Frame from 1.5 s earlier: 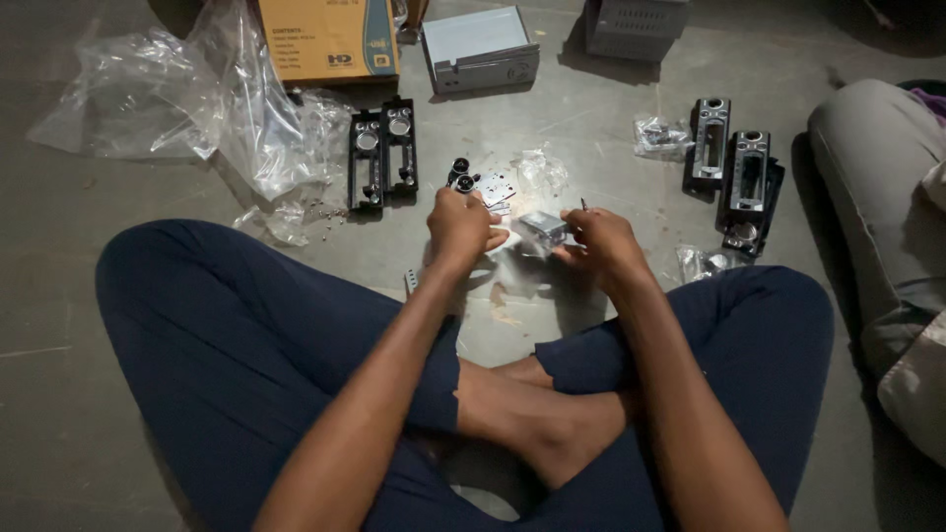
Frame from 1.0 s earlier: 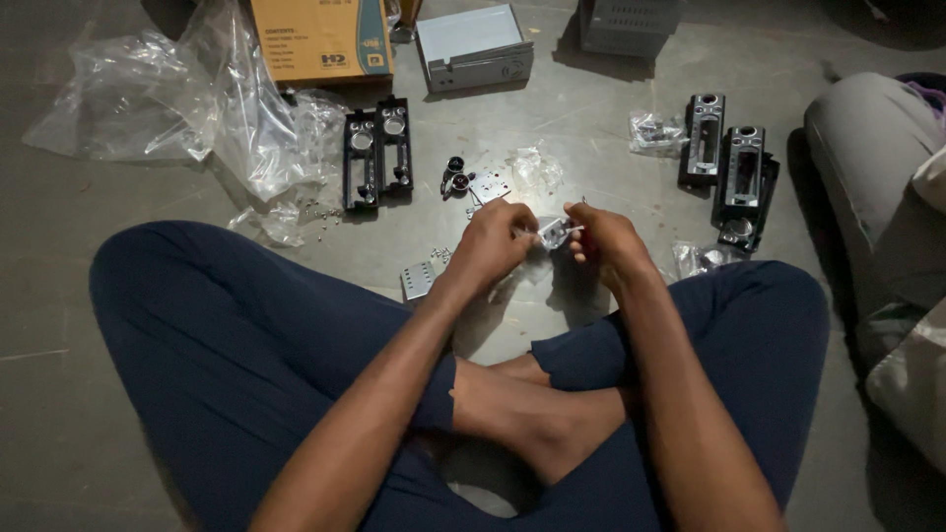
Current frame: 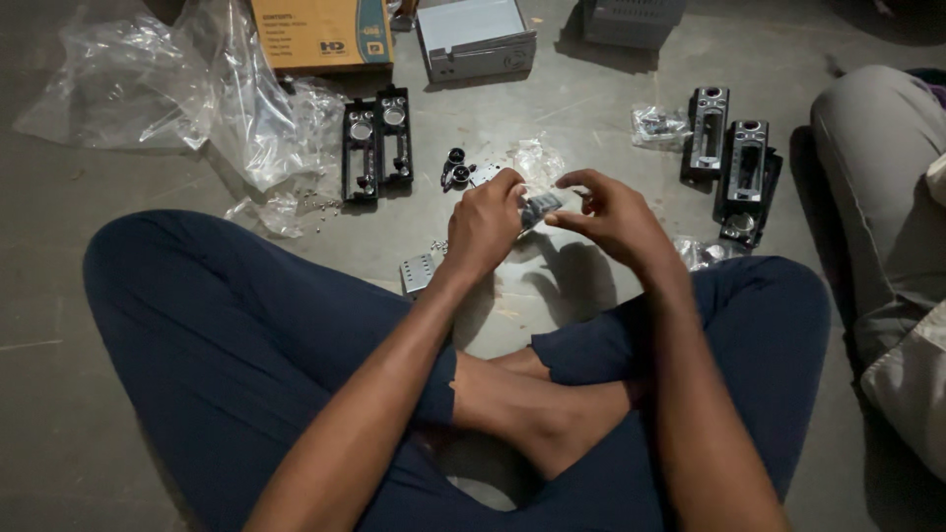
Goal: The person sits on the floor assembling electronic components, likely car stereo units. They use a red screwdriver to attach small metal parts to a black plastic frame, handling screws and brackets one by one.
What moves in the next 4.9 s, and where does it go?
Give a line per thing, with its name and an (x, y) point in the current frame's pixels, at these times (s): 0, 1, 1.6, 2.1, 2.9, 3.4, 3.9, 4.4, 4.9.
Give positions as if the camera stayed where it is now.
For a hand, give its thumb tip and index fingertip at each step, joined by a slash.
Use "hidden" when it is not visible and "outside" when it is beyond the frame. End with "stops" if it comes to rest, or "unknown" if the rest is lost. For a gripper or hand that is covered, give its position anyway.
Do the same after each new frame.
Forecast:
red stubby screwdriver: hidden hidden (618, 191) (692, 196) hidden hidden (447, 255) hidden hidden
clear plastic bag: (541, 208) (580, 175) (592, 152) (671, 140) (648, 163) stops
perforated metal bracket: (538, 208) (543, 208) hidden hidden (543, 208) (508, 203) (400, 263) (398, 278) (404, 277)
small clear parts pouch: hidden hidden (552, 214) (536, 212) (466, 143) (352, 110) (363, 111) (372, 105) (409, 125)
left hand: (519, 189)/(519, 187) (522, 207)/(507, 183) (572, 225)/(562, 224) (548, 225)/(535, 230) (477, 157)/(473, 145) (374, 123)/(362, 114) (381, 123)/(375, 118) (387, 118)/(381, 113) (409, 112)/(416, 121)
right hand: (556, 222)/(565, 193) (611, 153)/(609, 157) (619, 144)/(622, 159) (720, 153)/(714, 159) (561, 207)/(571, 179) (530, 193)/(541, 188) (431, 265)/(425, 244) (437, 290)/(420, 276) (530, 247)/(527, 233)

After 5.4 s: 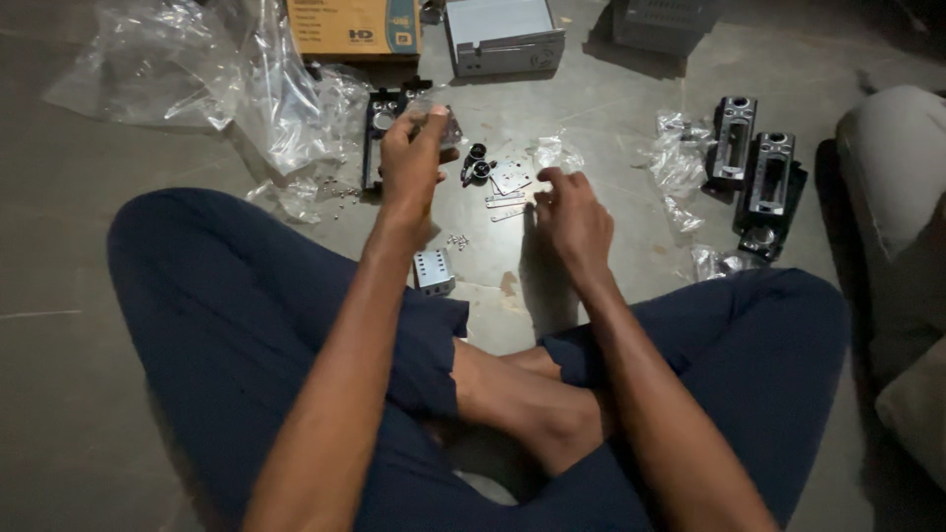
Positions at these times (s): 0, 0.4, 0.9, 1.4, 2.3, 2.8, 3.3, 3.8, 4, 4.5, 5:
red stubby screwdriver: hidden hidden (598, 210) (551, 186) (645, 174) (691, 168) (573, 193) hidden hidden hidden (585, 222)
small clear parts pouch: (435, 124) (452, 129) (504, 177) (520, 178) (540, 177) (555, 170) (534, 185) (513, 203) (507, 212) (527, 227) (544, 240)
small square metal plate: hidden hidden (508, 184) hidden hidden hidden hidden hidden hidden (530, 225) (543, 241)
left hand: (439, 111)/(444, 119) (456, 123)/(453, 126) (504, 160)/(511, 166) (515, 148)/(522, 165) (537, 168)/(539, 172) (543, 153)/(549, 159) (529, 159)/(529, 169) (493, 165)/(507, 181) (486, 171)/(499, 189) (514, 195)/(519, 209) (528, 223)/(520, 241)
right hand: (538, 201)/(538, 179) (533, 231)/(522, 213) (592, 184)/(591, 171) (530, 186)/(536, 163) (544, 176)/(555, 171) (676, 159)/(678, 163) (539, 192)/(543, 184) (515, 195)/(525, 207) (506, 200)/(516, 212) (543, 209)/(545, 228) (563, 221)/(577, 225)

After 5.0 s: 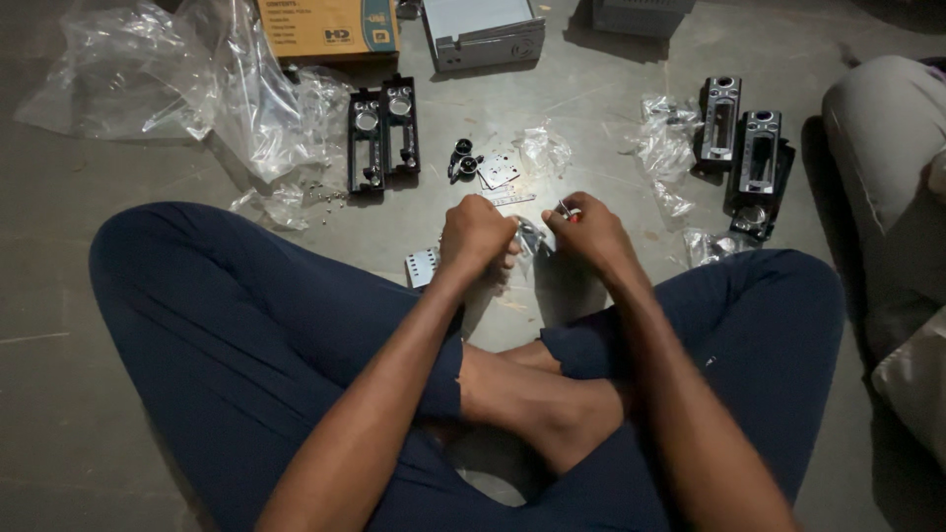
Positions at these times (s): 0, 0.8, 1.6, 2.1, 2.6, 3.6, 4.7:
red stubby screwdriver: (572, 214) hidden (611, 183) (651, 188) (581, 223) (570, 240) (570, 240)
black stereo faceplate: (758, 152) (758, 152) (758, 152) (758, 152) (758, 152) (758, 152) (797, 133)
small clear parts pouch: (531, 235) (524, 208) (594, 173) (594, 182) stops
small square metal plate: (531, 236) (528, 213) (515, 208) stops
left hand: (513, 219)/(506, 238) (494, 192)/(494, 176) (444, 149)/(448, 151) (440, 219)/(436, 205) (486, 234)/(475, 221) (509, 230)/(509, 225) (529, 210)/(521, 206)
right hand: (550, 215)/(564, 218) (542, 205)/(548, 191) (584, 172)/(587, 190) (628, 165)/(639, 178) (568, 235)/(579, 218) (581, 210)/(596, 200) (741, 181)/(788, 169)

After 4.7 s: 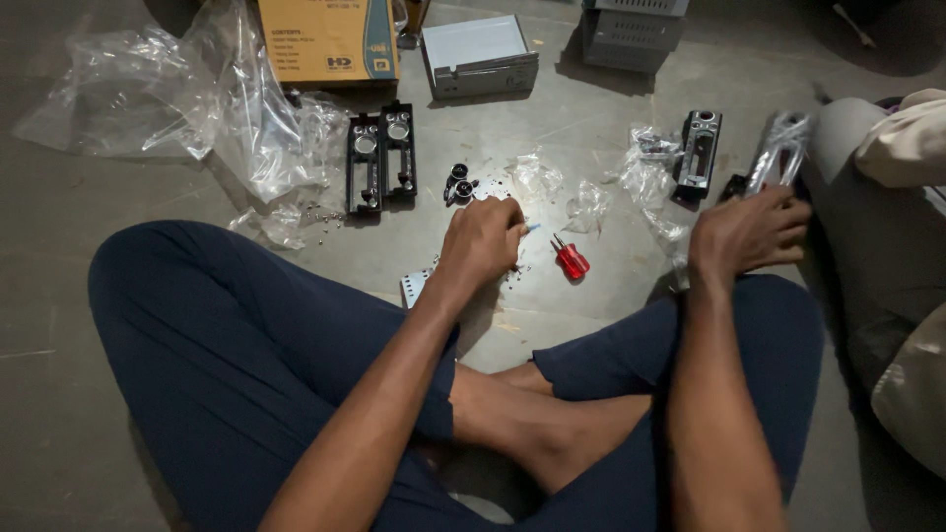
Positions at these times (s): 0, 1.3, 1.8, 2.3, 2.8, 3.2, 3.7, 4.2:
black stereo faceplate: (778, 160) (505, 145) (527, 157) (527, 131) (507, 102) (478, 103) (454, 86) (447, 87)
small blue-tipped switch: (529, 228) (524, 153) (540, 145) (554, 141) (511, 152) (524, 157) (508, 162) (503, 163)
left hand: (525, 229)/(517, 224) (501, 160)/(511, 167) (473, 151)/(493, 150) (450, 144)/(497, 146) (443, 149)/(487, 136) (482, 162)/(495, 129) (497, 167)/(474, 111) (506, 177)/(475, 114)
right hand: (728, 203)/(772, 192) (517, 176)/(526, 150) (547, 158)/(544, 131) (560, 150)/(565, 133) (529, 166)/(529, 138) (542, 155)/(538, 149) (520, 172)/(528, 151) (511, 175)/(517, 158)

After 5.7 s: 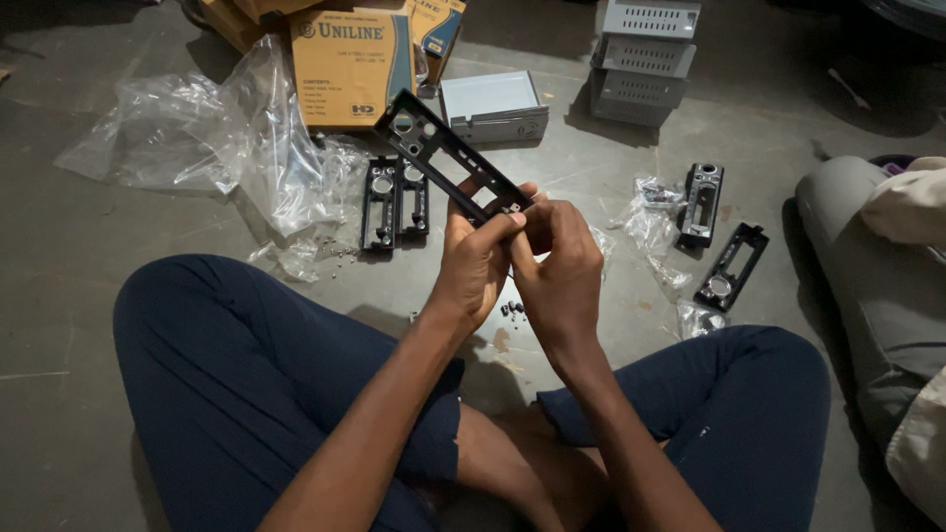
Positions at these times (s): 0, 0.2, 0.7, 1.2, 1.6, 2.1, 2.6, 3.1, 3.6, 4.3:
black stereo faceplate: (454, 158) (453, 159) (330, 144) (349, 150) (362, 148) (404, 137) (422, 149) (460, 149) (489, 158) (505, 168)
small blue-tipped switch: (513, 210) (512, 209) hidden hidden hidden hidden hidden hidden (498, 236) (510, 241)
left hand: (517, 219)/(495, 171) (516, 217)/(494, 173) (407, 176)/(391, 149) (424, 183)/(410, 160) (434, 190)/(422, 166) (464, 202)/(462, 170) (474, 213)/(466, 172) (501, 236)/(492, 187) (510, 251)/(500, 194) (512, 256)/(506, 193)
right hand: (515, 226)/(529, 220) (511, 224)/(528, 213) (532, 262)/(534, 254) (470, 306)/(467, 300) (464, 305)/(461, 300) (503, 270)/(505, 263) (546, 225)/(547, 220) (512, 241)/(519, 222) (517, 247)/(518, 235) (522, 238)/(539, 234)

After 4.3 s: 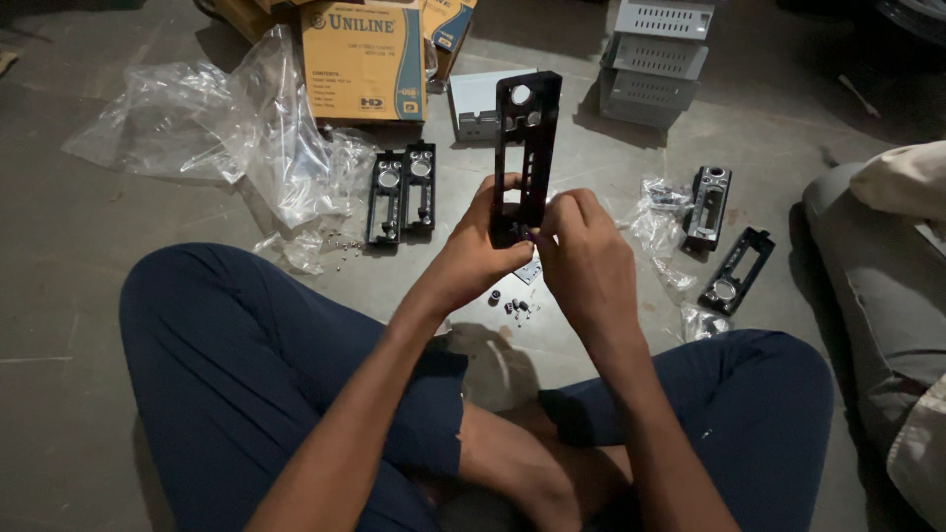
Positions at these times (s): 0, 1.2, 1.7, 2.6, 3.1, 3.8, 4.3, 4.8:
black stereo faceplate: (523, 158) (516, 171) (515, 192) (525, 181) (495, 173) (491, 171) (601, 254) (487, 153)
left hand: (527, 247)/(522, 183) (538, 257)/(527, 205) (542, 261)/(534, 227) (552, 257)/(537, 197) (543, 245)/(530, 200) (542, 234)/(528, 196) (539, 262)/(560, 205) (531, 225)/(519, 192)
right hand: (538, 229)/(556, 226) (545, 241)/(567, 234) (556, 257)/(575, 248) (555, 243)/(570, 251) (552, 242)/(559, 240) (580, 219)/(561, 238) (577, 237)/(562, 233) (593, 221)/(584, 230)

